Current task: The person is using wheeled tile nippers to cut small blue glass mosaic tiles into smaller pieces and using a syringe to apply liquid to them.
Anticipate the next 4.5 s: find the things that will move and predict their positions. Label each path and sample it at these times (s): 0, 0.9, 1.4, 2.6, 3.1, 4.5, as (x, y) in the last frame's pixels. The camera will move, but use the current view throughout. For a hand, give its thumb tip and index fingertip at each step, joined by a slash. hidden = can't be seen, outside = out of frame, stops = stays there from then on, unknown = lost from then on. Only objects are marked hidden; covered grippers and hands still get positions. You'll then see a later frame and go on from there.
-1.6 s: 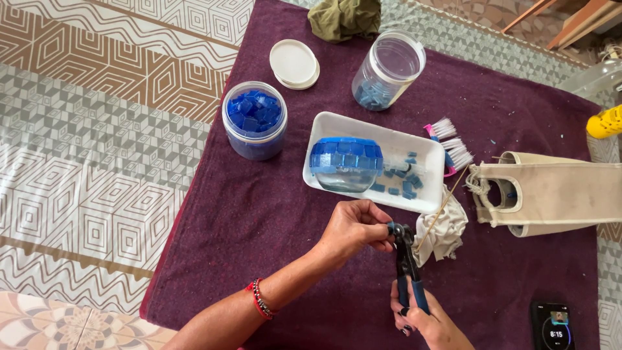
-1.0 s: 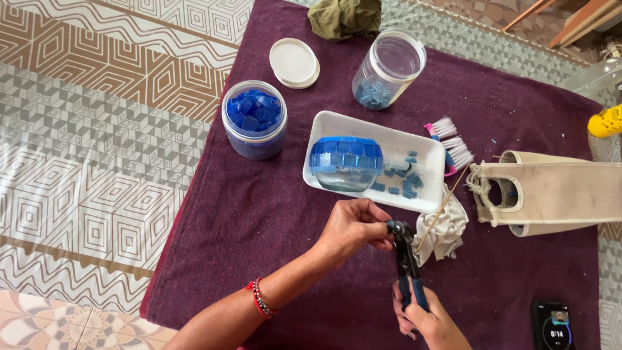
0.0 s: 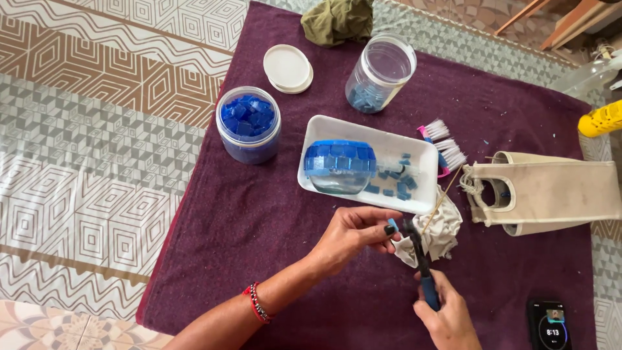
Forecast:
wheeled tile nippers with blue handles: (421, 259) (388, 280) (382, 275) stops
small light blue glass tile: (393, 225) (396, 229) (374, 245) (333, 167) (332, 168) hidden
left hand: (392, 228)/(401, 216) (393, 224)/(395, 228) (370, 245)/(370, 246) (331, 194)/(306, 138) (331, 189)/(316, 142) (332, 190)/(319, 146)
right hand: (419, 302)/(414, 279) (385, 313)/(411, 259) (376, 253)/(376, 248) (334, 174)/(335, 170) (337, 174)/(334, 169) (326, 206)/(334, 191)

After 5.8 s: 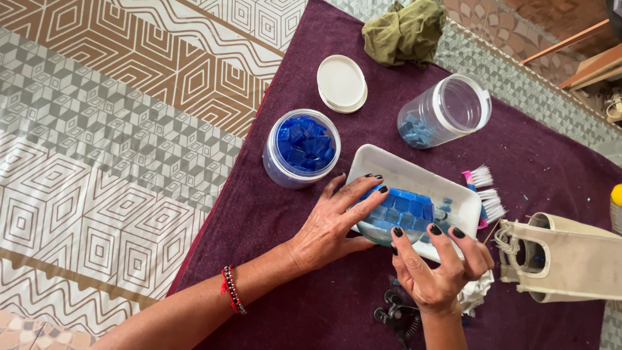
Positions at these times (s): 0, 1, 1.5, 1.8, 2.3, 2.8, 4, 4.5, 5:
left hand: (379, 237)/(384, 195) (378, 237)/(383, 193) (379, 237)/(383, 193) (379, 237)/(384, 194) (379, 237)/(384, 194) (378, 237)/(384, 194) (377, 240)/(378, 184) (396, 321)/(406, 317) (438, 302)/(437, 295)
right hand: (393, 256)/(395, 236) (390, 254)/(403, 239) (392, 258)/(395, 238) (391, 256)/(393, 238) (395, 257)/(395, 239) (393, 252)/(395, 233) (435, 278)/(452, 242) (443, 287)/(447, 280) (452, 302)/(454, 278)

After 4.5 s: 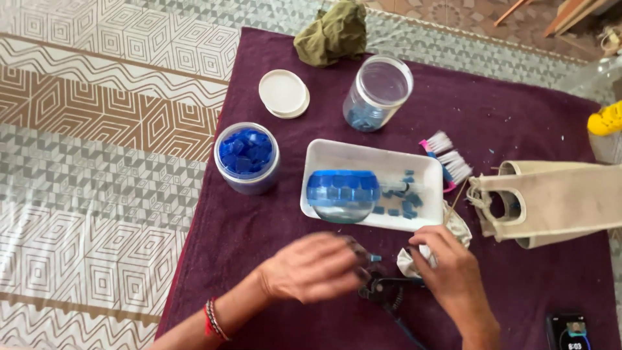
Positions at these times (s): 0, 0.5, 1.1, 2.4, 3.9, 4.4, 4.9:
crumpled white rag: (442, 241) (456, 242) (457, 245) (447, 251) stops
left hand: (353, 286)/(356, 279) (417, 268)/(417, 262) (407, 259)/(409, 262) (407, 249)/(421, 242) (412, 240)/(409, 240) (409, 251)/(418, 237) (407, 242)/(413, 238)
right hand: (410, 250)/(411, 243) (431, 264)/(426, 241) (436, 264)/(432, 235) (421, 202)/(423, 209) (421, 241)/(421, 233) (415, 242)/(419, 236) (426, 248)/(420, 236)

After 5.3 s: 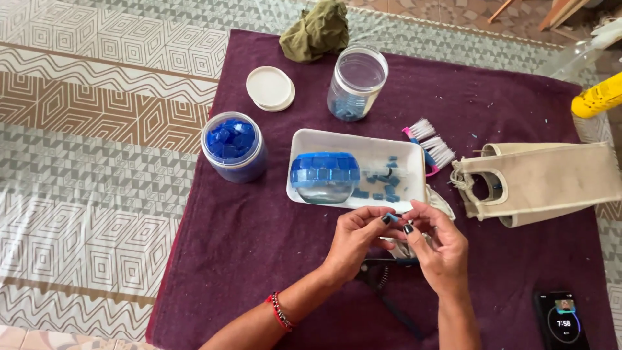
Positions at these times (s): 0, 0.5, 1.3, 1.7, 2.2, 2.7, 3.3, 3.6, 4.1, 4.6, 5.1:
wheeled tile nippers with blue handles: (382, 280) (382, 280) (382, 280) (382, 280) (382, 280) (382, 280) (393, 286) (403, 276) (436, 254) (413, 259) (412, 258)
right hand: (410, 229)/(411, 205) (403, 229)/(405, 214) (407, 226)/(407, 215) (406, 226)/(399, 215) (394, 259)/(395, 233) (395, 318)/(399, 256) (414, 310)/(406, 255) (421, 305)/(421, 252) (425, 280)/(414, 274) (408, 286)/(393, 278) (411, 283)/(415, 289)

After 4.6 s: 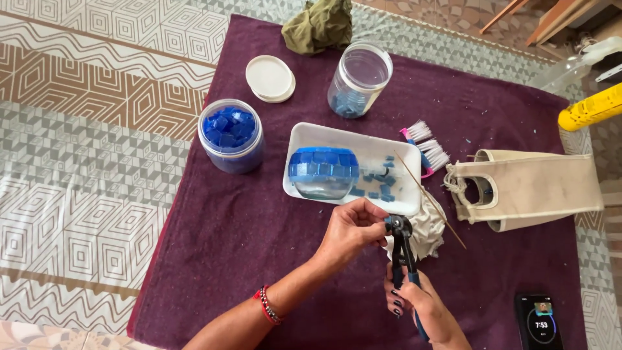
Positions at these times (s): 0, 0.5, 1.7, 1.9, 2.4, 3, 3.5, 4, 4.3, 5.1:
right hand: (397, 284)/(382, 276) (400, 282)/(403, 287) (395, 283)/(384, 279) (395, 283)/(382, 279) (395, 286)/(382, 277) (394, 284)/(386, 280) (390, 284)/(381, 280) (393, 281)/(377, 276) stops

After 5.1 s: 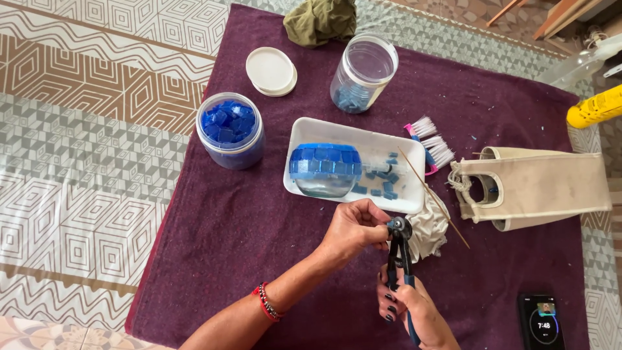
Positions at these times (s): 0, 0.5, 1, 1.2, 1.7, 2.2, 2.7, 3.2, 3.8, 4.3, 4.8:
wheeled tile nippers with blue handles: (399, 259) (402, 260) (399, 260) (400, 259) (399, 259) (400, 258) (417, 257) (410, 272) (359, 276) (342, 269) (342, 269)
small light blue glass tile: (392, 226) (392, 228) (392, 227) (391, 226) (391, 226) (391, 225) (394, 218) (395, 215) (358, 243) (342, 225) (355, 192)
left hand: (392, 232)/(384, 223) (390, 235)/(386, 224) (393, 233)/(385, 224) (391, 233)/(384, 223) (392, 233)/(384, 224) (390, 231)/(384, 223) (391, 221)/(398, 212) (391, 215)/(393, 214) (355, 241)/(354, 241) (332, 224)/(334, 222) (328, 212)/(297, 191)
right hand: (397, 281)/(381, 270) (395, 287)/(386, 285) (395, 288)/(379, 273) (393, 283)/(383, 282) (396, 285)/(383, 269) (390, 286)/(383, 285) (407, 283)/(396, 279) (402, 286)/(422, 251) (342, 297)/(363, 250) (351, 233)/(348, 231) (352, 201)/(356, 195)

